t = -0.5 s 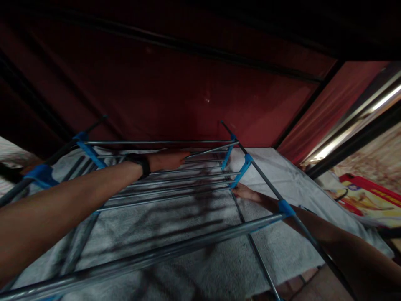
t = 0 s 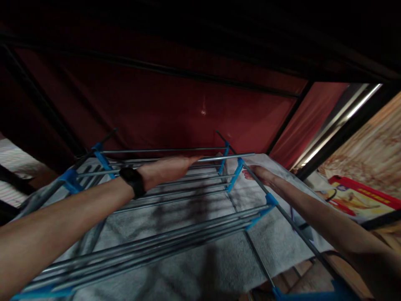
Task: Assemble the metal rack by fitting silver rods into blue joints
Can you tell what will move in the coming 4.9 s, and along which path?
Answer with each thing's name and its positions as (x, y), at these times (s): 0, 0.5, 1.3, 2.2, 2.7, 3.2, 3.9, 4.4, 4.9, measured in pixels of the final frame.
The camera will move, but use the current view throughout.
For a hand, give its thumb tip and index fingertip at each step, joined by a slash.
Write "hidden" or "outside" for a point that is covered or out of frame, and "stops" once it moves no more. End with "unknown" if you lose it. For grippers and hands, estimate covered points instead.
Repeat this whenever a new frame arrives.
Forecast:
silver metal rod: (176, 162) (183, 157) (154, 185) (156, 182) (157, 180) (159, 179) (172, 174) (178, 173) (179, 173)

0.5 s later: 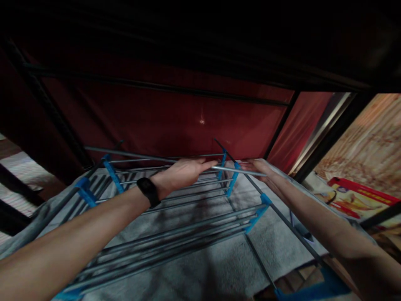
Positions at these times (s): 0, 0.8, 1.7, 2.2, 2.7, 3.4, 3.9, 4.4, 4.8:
silver metal rod: (185, 163) (159, 191) (161, 187) (162, 185) (163, 185) (175, 180) (180, 179) stops
left hand: (198, 170)/(216, 163) (194, 182)/(200, 178) unknown

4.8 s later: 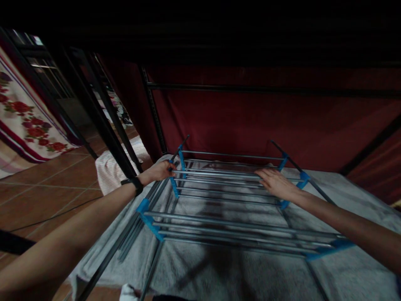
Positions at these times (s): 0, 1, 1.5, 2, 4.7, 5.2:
left hand: (175, 175)/(175, 174) (174, 163)/(176, 166) stops
right hand: (260, 181)/(254, 175) (171, 174)/(171, 171) (171, 174)/(173, 175) (171, 173)/(173, 174) (184, 172)/(188, 169) (185, 172)/(189, 173)

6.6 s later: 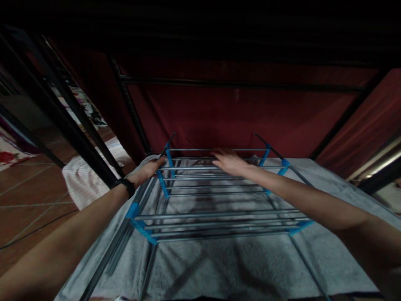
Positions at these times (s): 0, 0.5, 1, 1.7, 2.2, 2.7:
left hand: (169, 157)/(166, 164) (168, 168)/(162, 166) (172, 161)/(168, 159) (169, 160)/(167, 159) (162, 169)/(155, 169) (162, 176)/(156, 172)

